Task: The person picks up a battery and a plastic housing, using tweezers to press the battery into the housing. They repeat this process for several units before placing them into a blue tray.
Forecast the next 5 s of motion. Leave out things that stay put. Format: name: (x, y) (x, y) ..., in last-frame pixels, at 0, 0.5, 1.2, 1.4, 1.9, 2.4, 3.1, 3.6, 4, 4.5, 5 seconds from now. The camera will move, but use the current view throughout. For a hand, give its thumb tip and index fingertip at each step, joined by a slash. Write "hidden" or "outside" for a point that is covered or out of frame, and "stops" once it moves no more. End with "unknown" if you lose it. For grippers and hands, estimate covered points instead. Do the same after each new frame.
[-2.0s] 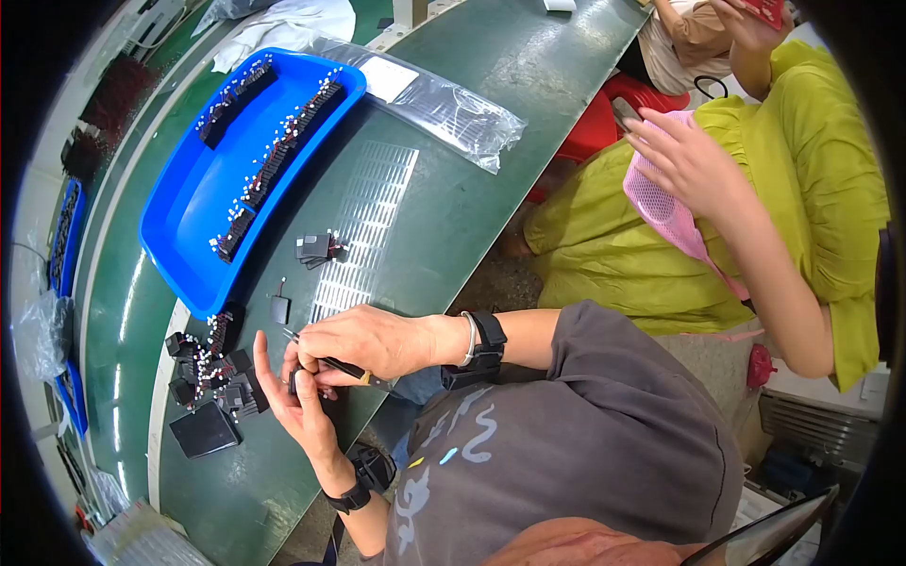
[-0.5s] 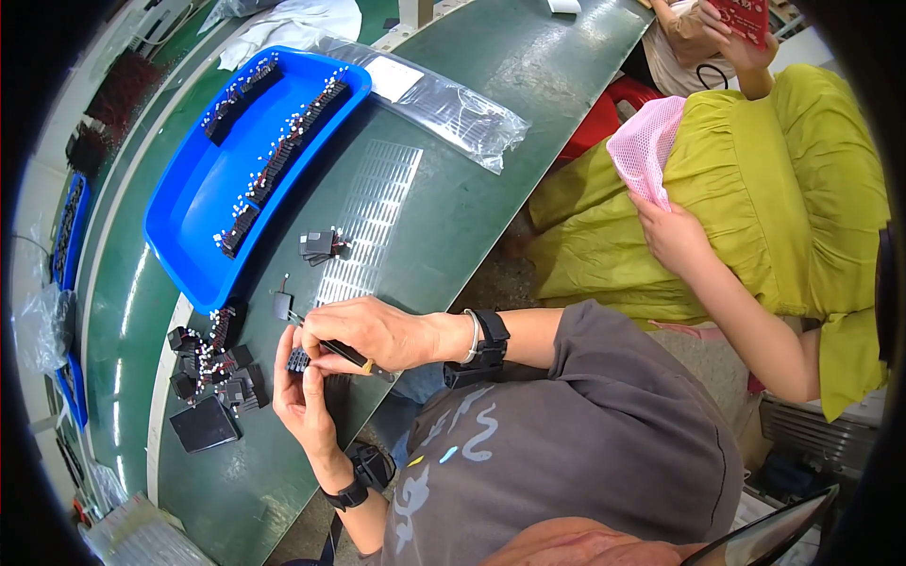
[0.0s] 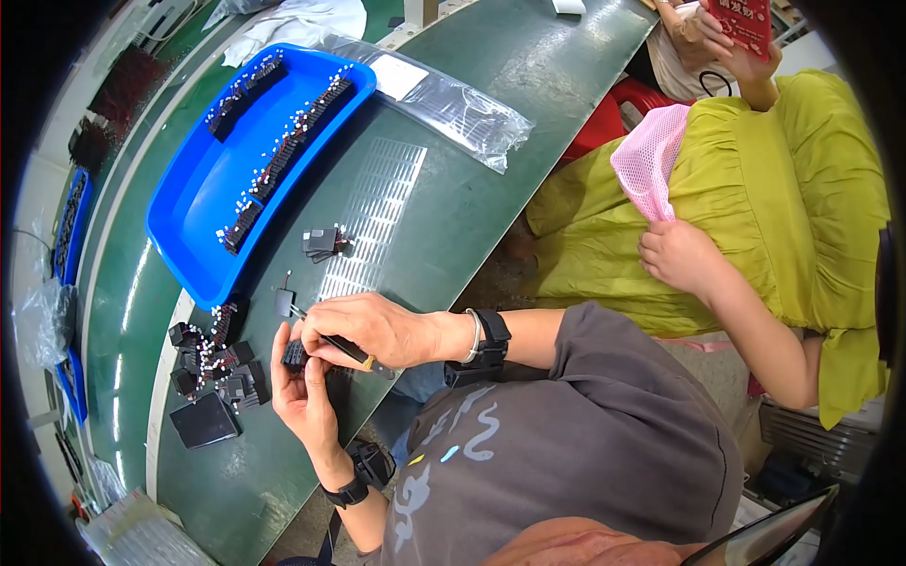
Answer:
black tweezers with yellow band: (344, 345) (345, 340) (346, 345) (346, 353) (347, 348) (352, 342) (357, 336) (384, 264) (364, 250) (357, 255) (374, 270)
stack of small black batteries: (294, 357) (294, 355) (296, 357) (298, 358) (301, 350) (305, 352) (305, 344) (291, 355) (321, 346) (346, 344) (343, 336)
left hand: (315, 355)/(284, 325) (314, 354)/(280, 328) (315, 356)/(284, 332) (318, 355)/(285, 330) (318, 356)/(284, 328) (323, 356)/(288, 331) (320, 349)/(280, 323) (306, 349)/(279, 322) (335, 348)/(312, 322) (362, 352)/(342, 325) (357, 348)/(336, 320)
right hand: (324, 358)/(322, 343) (317, 352)/(315, 333) (319, 368)/(321, 340) (323, 372)/(323, 343) (320, 361)/(325, 337) (324, 364)/(330, 342) (329, 350)/(327, 326) (343, 284)/(340, 278) (335, 282)/(339, 281) (330, 282)/(346, 272) (355, 266)/(368, 279)

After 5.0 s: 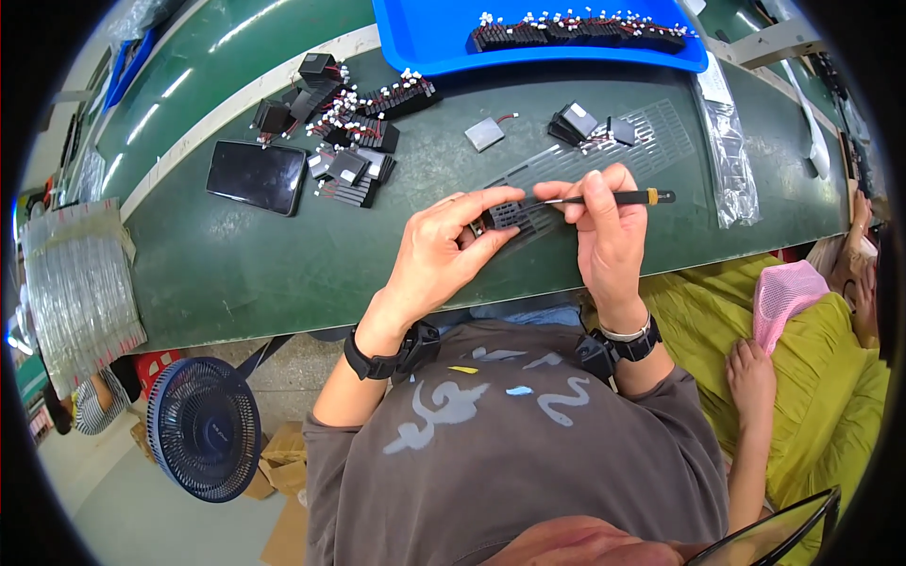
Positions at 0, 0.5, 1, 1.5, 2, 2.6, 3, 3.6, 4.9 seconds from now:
black tweezers with yellow band: (609, 198) (602, 208) (596, 209) (596, 209) (596, 210) (605, 220) (610, 230) (575, 236) (643, 160)
stack of small black batteries: (505, 215) (501, 213) (499, 212) (497, 212) (497, 213) (488, 204) (468, 202) (468, 201) (456, 200)
small black wired battery: hidden hidden hidden hidden hidden hidden (494, 217) (505, 202) (612, 126)
left hand: (507, 236)/(516, 196) (504, 232)/(511, 191) (503, 230)/(510, 189) (505, 230)/(509, 190) (504, 231)/(508, 191) (500, 220)/(504, 180) (480, 209)/(493, 174) (490, 211)/(490, 176) (482, 207)/(483, 173)
right hand: (597, 178)/(593, 198) (578, 184)/(577, 211) (565, 185)/(573, 212) (561, 186)/(569, 209) (558, 188)/(565, 208) (574, 195)/(575, 209) (573, 200)/(558, 191) (525, 213)/(532, 192) (626, 143)/(633, 130)

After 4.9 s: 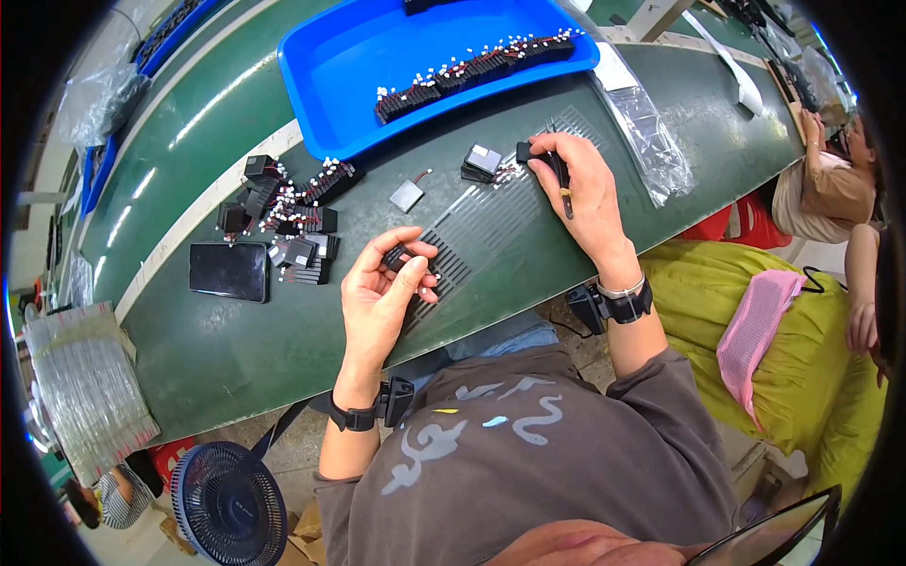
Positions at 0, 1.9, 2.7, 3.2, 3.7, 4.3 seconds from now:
black tweezers with yellow band: (561, 173) (508, 187) (522, 228) stops
stack of small black batteries: (398, 259) (470, 266) (445, 249) stops
left hand: (420, 260)/(416, 229) (473, 277)/(477, 247) (454, 260)/(448, 226) stops
right hand: (541, 162)/(543, 148) (464, 196)/(479, 200) (497, 216)/(497, 234) (488, 218)/(494, 236) stops

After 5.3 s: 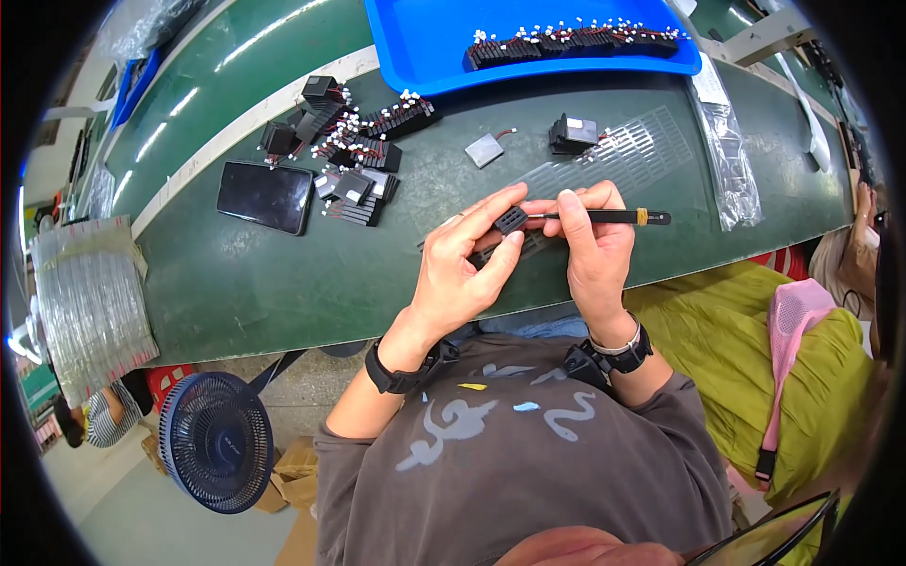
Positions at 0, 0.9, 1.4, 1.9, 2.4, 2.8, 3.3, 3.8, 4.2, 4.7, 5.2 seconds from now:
black tweezers with yellow band: (602, 216) (601, 219) (599, 219) (601, 220) (609, 252) (622, 227) (627, 224) (632, 139) (655, 232) (609, 218) (597, 240)
stack of small black batteries: (510, 219) (507, 225) (506, 223) (507, 222) (500, 216) (501, 217) (464, 207) (476, 209) (471, 209) (453, 260) (500, 224)
small black wired battery: hidden hidden hidden hidden hidden hidden (554, 181) (586, 128) stops
left hand: (515, 241)/(519, 192) (517, 240)/(520, 200) (512, 235)/(519, 195) (504, 238)/(518, 191) (494, 238)/(516, 193) (499, 231)/(515, 195) (491, 214)/(491, 184) (498, 213)/(498, 187) (491, 214)/(494, 187) (464, 265)/(476, 239) (506, 237)/(516, 210)
right hand: (566, 195)/(570, 215) (565, 198)/(567, 217) (564, 199)/(567, 217) (564, 199)/(568, 216) (565, 225)/(566, 232) (579, 206)/(578, 202) (574, 181)/(580, 170) (594, 113)/(594, 104) (628, 179)/(608, 162) (566, 205)/(562, 202) (543, 230)/(567, 248)

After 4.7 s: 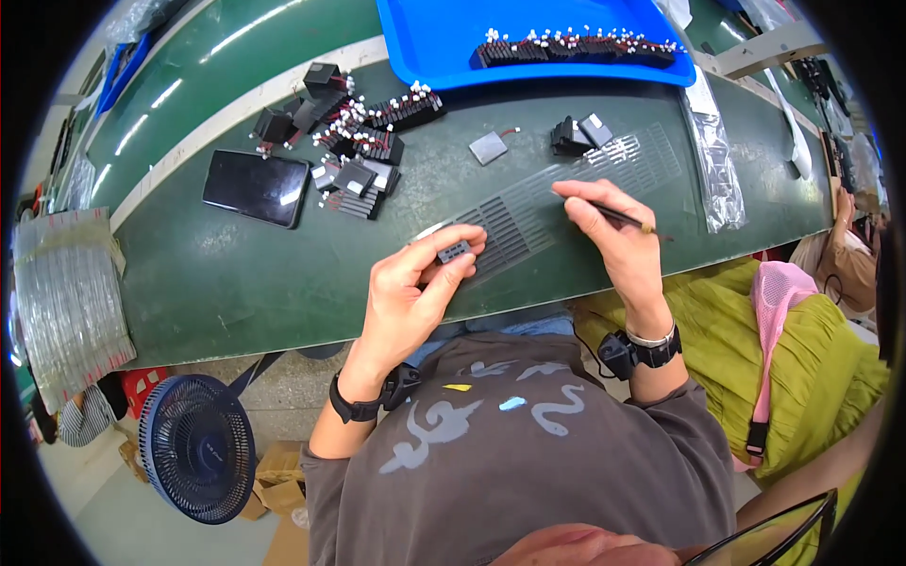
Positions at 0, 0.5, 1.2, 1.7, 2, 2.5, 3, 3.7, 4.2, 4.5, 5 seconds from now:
black tweezers with yellow band: (609, 214) (595, 235) (611, 266) (598, 214) (599, 214) (596, 213) stops
stack of small black batteries: (453, 252) (502, 217) (503, 222) (505, 225) (507, 227) (504, 229) (502, 230) (504, 231) (501, 230) stops
left hand: (465, 257)/(476, 231) (508, 230)/(518, 204) (506, 234)/(517, 207) unknown
right hand: (568, 199)/(563, 197) (544, 224)/(566, 242) (570, 242)/(581, 260) (571, 187)/(578, 218) (567, 189)/(577, 218) (561, 190)/(574, 217) (557, 191)/(563, 214) (558, 192)/(564, 215) (557, 193)/(563, 216) (554, 195)/(562, 216) (550, 199)/(558, 220)

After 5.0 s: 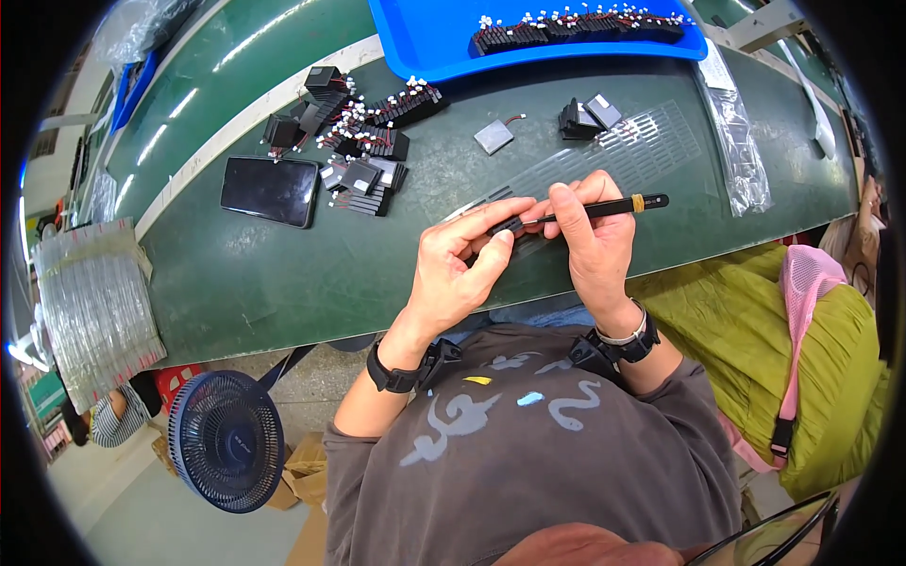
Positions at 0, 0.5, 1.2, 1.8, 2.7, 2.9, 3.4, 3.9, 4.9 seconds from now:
black tweezers with yellow band: (603, 208) (616, 212) (572, 259) (638, 146) (609, 208) (614, 225) (612, 235) (636, 252) (595, 206)
stack of small black batteries: (507, 226) (484, 210) (476, 217) (425, 223) (476, 221) (494, 217) (493, 215) (498, 216) (506, 222)
small black wired battery: hidden hidden (497, 208) (599, 112) hidden hidden hidden hidden hidden
left hand: (509, 235)/(522, 203) (482, 205)/(493, 172) (466, 221)/(474, 196) (442, 219)/(456, 194) (483, 225)/(489, 182) (501, 224)/(516, 193) (500, 222)/(515, 194) (501, 226)/(513, 198) (499, 236)/(511, 205)
right hand: (558, 190)/(568, 211) (591, 189)/(576, 196) (521, 215)/(525, 200) (600, 118)/(620, 107) (560, 217)/(575, 219) (562, 224)/(582, 233) (563, 235)/(586, 246) (599, 238)/(610, 252) (560, 184)/(569, 209)

